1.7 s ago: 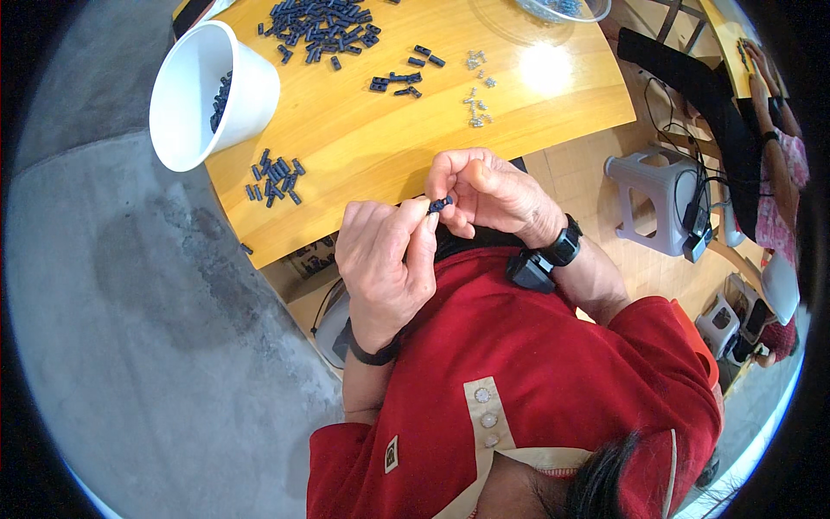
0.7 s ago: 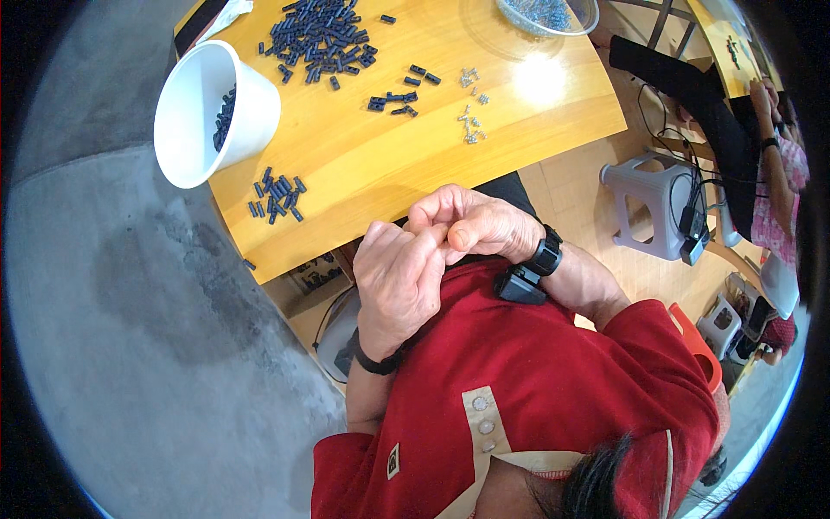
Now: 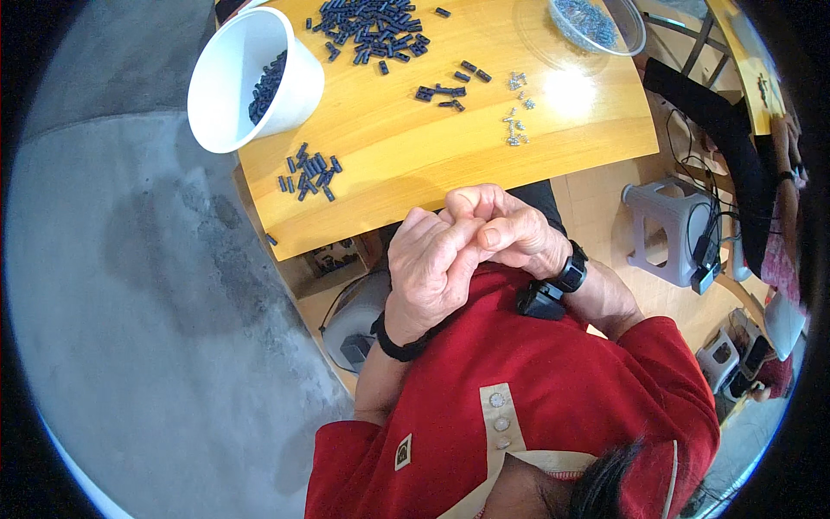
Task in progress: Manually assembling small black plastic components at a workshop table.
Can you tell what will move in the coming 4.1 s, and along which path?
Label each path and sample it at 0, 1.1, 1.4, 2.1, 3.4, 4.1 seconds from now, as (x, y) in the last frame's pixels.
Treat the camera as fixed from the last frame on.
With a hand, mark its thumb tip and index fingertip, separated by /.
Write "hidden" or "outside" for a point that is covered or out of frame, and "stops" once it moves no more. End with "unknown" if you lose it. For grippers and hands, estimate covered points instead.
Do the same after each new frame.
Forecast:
black plastic sleeve assembly: hidden (445, 232) (326, 209) hidden hidden hidden
black plastic sleeve: (482, 75) (482, 75) (482, 75) (482, 75) (472, 151) (452, 196)
left hand: (484, 235)/(483, 223) (438, 238)/(434, 229) (328, 214)/(321, 209) (291, 217)/(263, 218) (427, 204)/(420, 174) (446, 204)/(443, 188)
right hand: (489, 234)/(478, 229) (461, 228)/(446, 235) (463, 194)/(468, 207) (466, 192)/(472, 202) (477, 156)/(474, 144) (462, 201)/(455, 196)

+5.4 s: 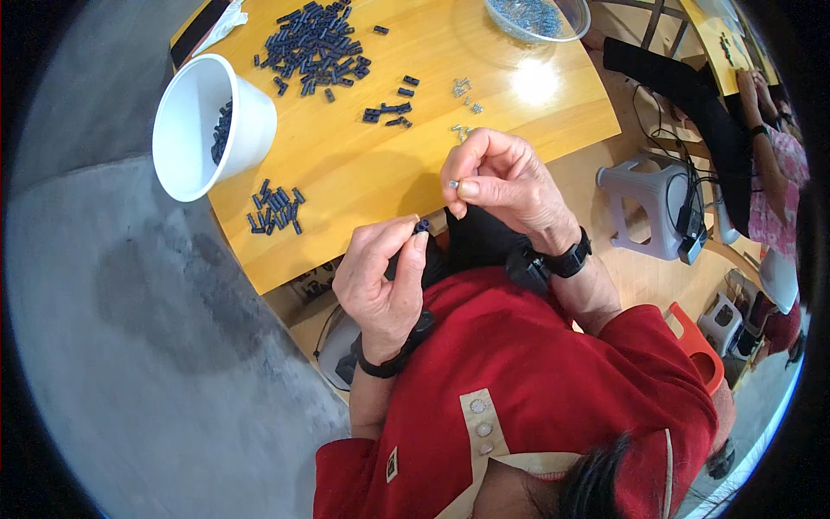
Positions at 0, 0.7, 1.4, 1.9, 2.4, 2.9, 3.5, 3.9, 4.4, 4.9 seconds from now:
black plastic sleeve: (421, 227) (419, 236) (389, 231) (390, 227) (409, 236) (420, 240) (420, 240) (424, 232) (429, 234) (418, 240)
small metal pin: (453, 184) (423, 231) (394, 228) (396, 222) (413, 231) hidden hidden hidden hidden hidden
black plastic insert: (406, 122) (406, 122) (406, 122) (404, 120) (433, 215) (433, 233) (430, 237) (434, 226) hidden hidden
left hand: (414, 234)/(409, 222) (412, 244)/(409, 233) (385, 238)/(381, 229) (389, 233)/(382, 224) (404, 241)/(398, 232) (416, 243)/(409, 234) (413, 245)/(410, 235) (417, 240)/(415, 229) (422, 245)/(422, 222) (430, 248)/(431, 237)
right hand: (464, 184)/(456, 174) (433, 229)/(431, 223) (422, 141)/(423, 137) (414, 128)/(418, 119) (442, 207)/(434, 198) (451, 229)/(443, 218) (442, 238)/(439, 230) (449, 209)/(428, 210) (450, 223)/(413, 241) (442, 246)/(423, 251)

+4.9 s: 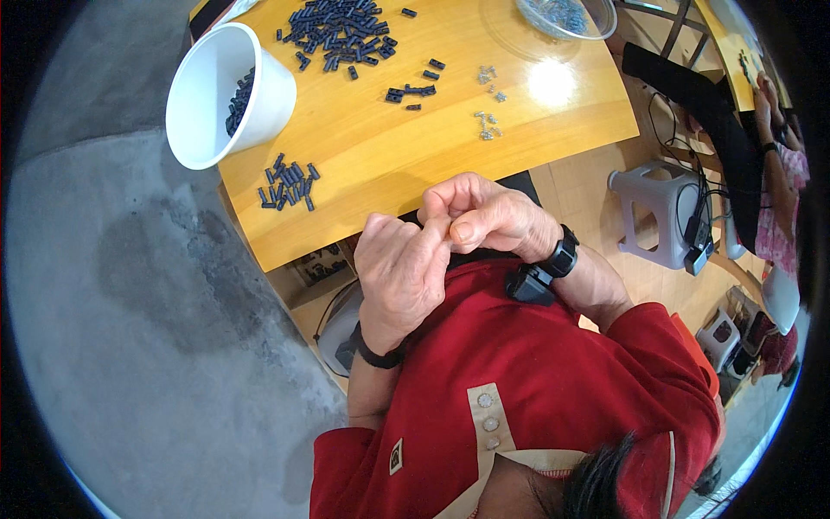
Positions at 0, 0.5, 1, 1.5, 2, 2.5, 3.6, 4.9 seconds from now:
black plastic sleeve: (438, 221) (427, 226) (294, 212) stops
small bunch of black plastic parts: (415, 86) (415, 86) (415, 86) (414, 90) (420, 112) (411, 126) stops
black plastic insert: hidden hidden hidden hidden hidden hidden (370, 169) (401, 164)
left hand: (447, 231)/(451, 219) (422, 228)/(419, 224) (300, 216)/(289, 214) (303, 213)/(296, 211) (337, 208)/(330, 206) (345, 204)/(339, 203) (370, 177)/(366, 174) (399, 178)/(396, 172)
right hand: (462, 229)/(440, 234) (435, 220)/(430, 230) (461, 117)/(471, 113) (407, 119)/(391, 86) (407, 170)/(395, 120) (411, 186)/(389, 144) (469, 166)/(472, 158) (416, 165)/(426, 154)

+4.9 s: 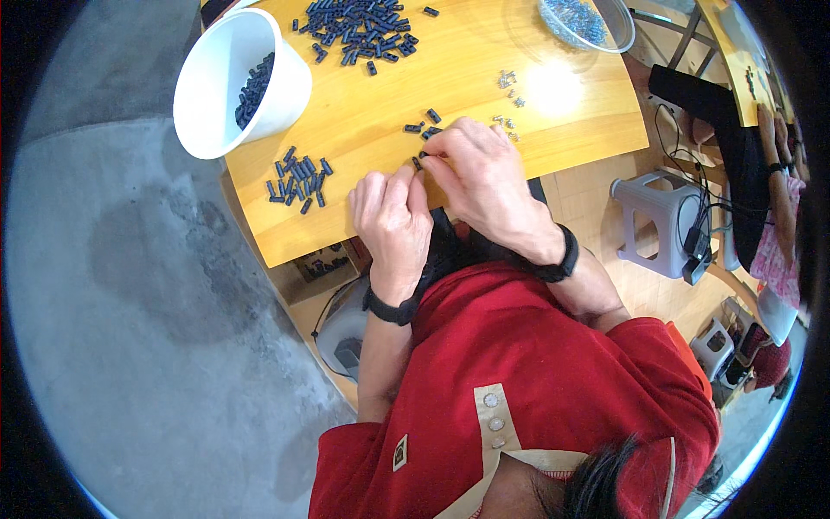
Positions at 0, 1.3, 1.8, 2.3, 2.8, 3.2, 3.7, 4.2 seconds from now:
black plastic sleeve: (423, 154) (454, 202) (453, 208) (448, 204) (455, 216) (454, 221) (459, 215) (462, 220)
small metal pin: hidden hidden hidden (511, 133) (524, 171) (493, 194) (473, 212) (471, 217)
left hand: (413, 178)/(411, 172) (451, 209)/(447, 190) (451, 218)/(450, 208) (445, 213)/(445, 202) (449, 223)/(449, 211) (450, 229)/(445, 216) (450, 226)/(446, 212) (447, 226)/(453, 216)
right hand: (433, 166)/(443, 155) (470, 203)/(465, 201) (489, 191)/(492, 185) (517, 141)/(526, 140) (539, 168)/(528, 165) (506, 190)/(499, 183) (481, 210)/(475, 203) (478, 216)/(479, 211)

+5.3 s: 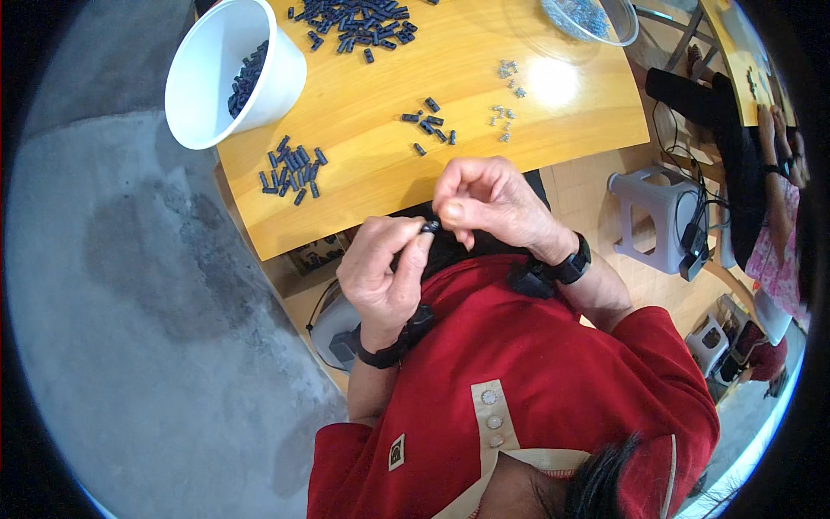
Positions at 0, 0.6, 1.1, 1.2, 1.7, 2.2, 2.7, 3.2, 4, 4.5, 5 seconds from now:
black plastic insert: (419, 149) (415, 167) (480, 217) (485, 213) (483, 218) (482, 222) (476, 224) (481, 212) hidden hidden hidden
black plastic sleeve: (431, 227) (407, 215) (451, 223) (455, 224) (462, 224) (463, 228) (467, 224) (470, 217) (423, 213) (399, 211) (282, 173)
small metal pin: (436, 224) (411, 213) (457, 221) (460, 222) hidden hidden hidden hidden hidden hidden hidden
left hand: (426, 235)/(423, 223) (404, 224)/(398, 214) (443, 228)/(439, 219) (447, 227)/(444, 218) (450, 230)/(452, 217) (452, 234)/(452, 220) (455, 229)/(460, 218) (456, 227)/(458, 212) (473, 243)/(473, 229) (395, 215)/(387, 211) (286, 176)/(275, 177)
right hand: (440, 208)/(445, 211) (423, 170)/(434, 164) (493, 212)/(483, 199) (497, 212)/(490, 200) (499, 213)/(492, 205) (496, 217)/(497, 213) (488, 219)/(482, 214) (495, 192)/(469, 206) (482, 253)/(470, 242) (447, 215)/(419, 223) (456, 183)/(452, 201)

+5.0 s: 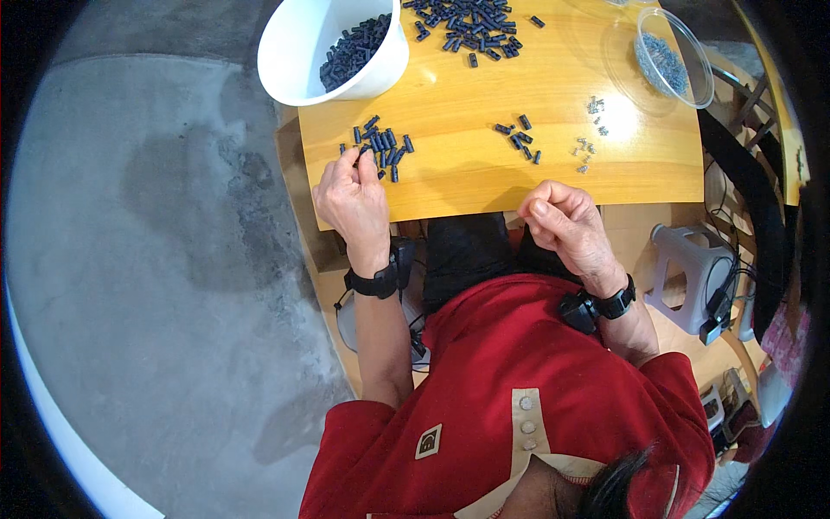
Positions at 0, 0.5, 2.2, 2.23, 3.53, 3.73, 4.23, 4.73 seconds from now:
black plastic sleeve: (503, 128) (503, 128) (540, 223) (537, 224) (525, 211) (526, 211) (537, 225) (533, 231)
small metal pin: hidden hidden hidden hidden hidden (582, 155) (578, 209) (554, 229)
left hand: (366, 154)/(355, 152) (429, 175)/(425, 171) (524, 230)/(527, 211) (525, 231)/(529, 211) (518, 213)/(519, 206) (519, 214)/(519, 205) (529, 229)/(531, 218) (523, 236)/(528, 224)
right hand: (535, 200)/(526, 216) (553, 194)/(546, 207) (560, 215)/(547, 226) (559, 215)/(546, 227) (594, 169)/(593, 166) (593, 167)/(594, 162) (591, 207)/(582, 201) (567, 227)/(560, 223)

